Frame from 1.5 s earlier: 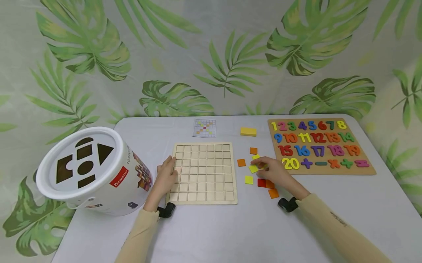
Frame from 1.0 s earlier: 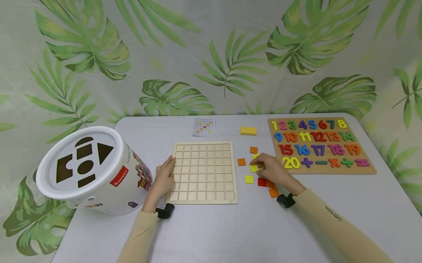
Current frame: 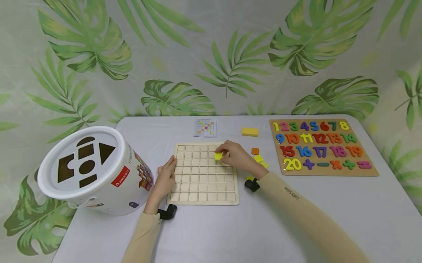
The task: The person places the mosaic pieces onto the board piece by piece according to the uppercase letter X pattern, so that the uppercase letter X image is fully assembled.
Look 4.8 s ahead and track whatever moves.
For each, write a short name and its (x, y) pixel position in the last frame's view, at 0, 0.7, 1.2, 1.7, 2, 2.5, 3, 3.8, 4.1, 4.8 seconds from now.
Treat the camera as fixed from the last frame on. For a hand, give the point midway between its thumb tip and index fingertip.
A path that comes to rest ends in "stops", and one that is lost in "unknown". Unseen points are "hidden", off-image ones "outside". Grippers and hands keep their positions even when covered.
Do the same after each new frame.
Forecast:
yellow square mosaic tile: (218, 156) (190, 154) stops
orange square mosaic tile: (243, 163) (243, 163) (243, 163) (243, 163) (243, 163) (243, 163) (239, 158) (220, 154) stops
right hand: (221, 156) (194, 153) (191, 154) (210, 148) (237, 151) (245, 163) (240, 159) (223, 155) (226, 152) (262, 160)

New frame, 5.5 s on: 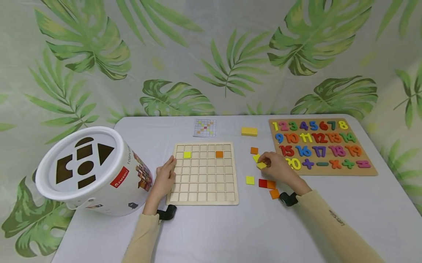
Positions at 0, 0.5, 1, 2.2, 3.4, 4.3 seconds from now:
yellow square mosaic tile: (262, 165) (233, 160) (198, 161) stops
orange square mosaic tile: (254, 151) (254, 151) (254, 151) (254, 151) (225, 154) (211, 161)
right hand: (262, 166) (236, 161) (203, 161) (251, 147) (226, 155) (212, 162)

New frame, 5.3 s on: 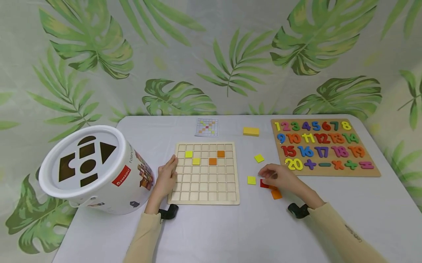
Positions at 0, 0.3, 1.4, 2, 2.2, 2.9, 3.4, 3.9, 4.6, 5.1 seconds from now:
red square mosaic tile: (264, 183) (264, 183) (224, 168) (204, 168) stops
orange square mosaic tile: (272, 187) (272, 187) (272, 187) (272, 187) (272, 187) (272, 187) (272, 187) (272, 184) (268, 183) (252, 175)
right hand: (263, 177) (263, 183) (225, 169) (205, 170) (205, 170) (225, 161) (264, 172) (272, 184) (267, 183) (253, 176)

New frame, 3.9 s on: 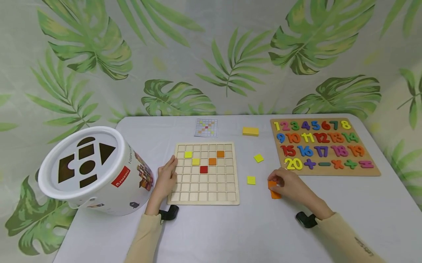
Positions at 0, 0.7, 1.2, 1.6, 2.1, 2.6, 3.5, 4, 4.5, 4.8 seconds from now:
orange square mosaic tile: (272, 184) (267, 182) (252, 175) (210, 177) (195, 178) stops
yellow square mosaic tile: (251, 180) (251, 180) (251, 180) (251, 180) (251, 180) (251, 180) (251, 180) (240, 177) (215, 178) (212, 177)
right hand: (272, 184) (267, 183) (252, 176) (213, 177) (198, 178) (207, 171) (253, 181) (242, 177) (219, 177) (216, 177)

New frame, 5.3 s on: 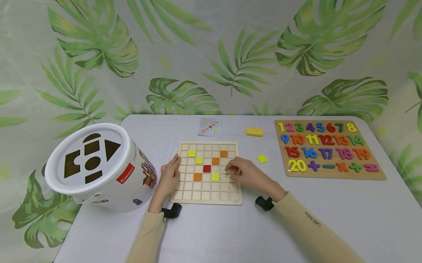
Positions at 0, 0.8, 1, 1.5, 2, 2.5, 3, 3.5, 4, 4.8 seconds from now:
orange square mosaic tile: (279, 196) (278, 197) (278, 196) (252, 186) (212, 183) (189, 186) stops
yellow square mosaic tile: (262, 159) (262, 159) (262, 159) (262, 159) (262, 159) (262, 159) (262, 159) (262, 159) (262, 159) (238, 172)
right hand: (231, 175) (278, 197) (278, 196) (254, 187) (214, 184) (193, 185) (191, 185) (230, 166) (263, 161) (239, 174)

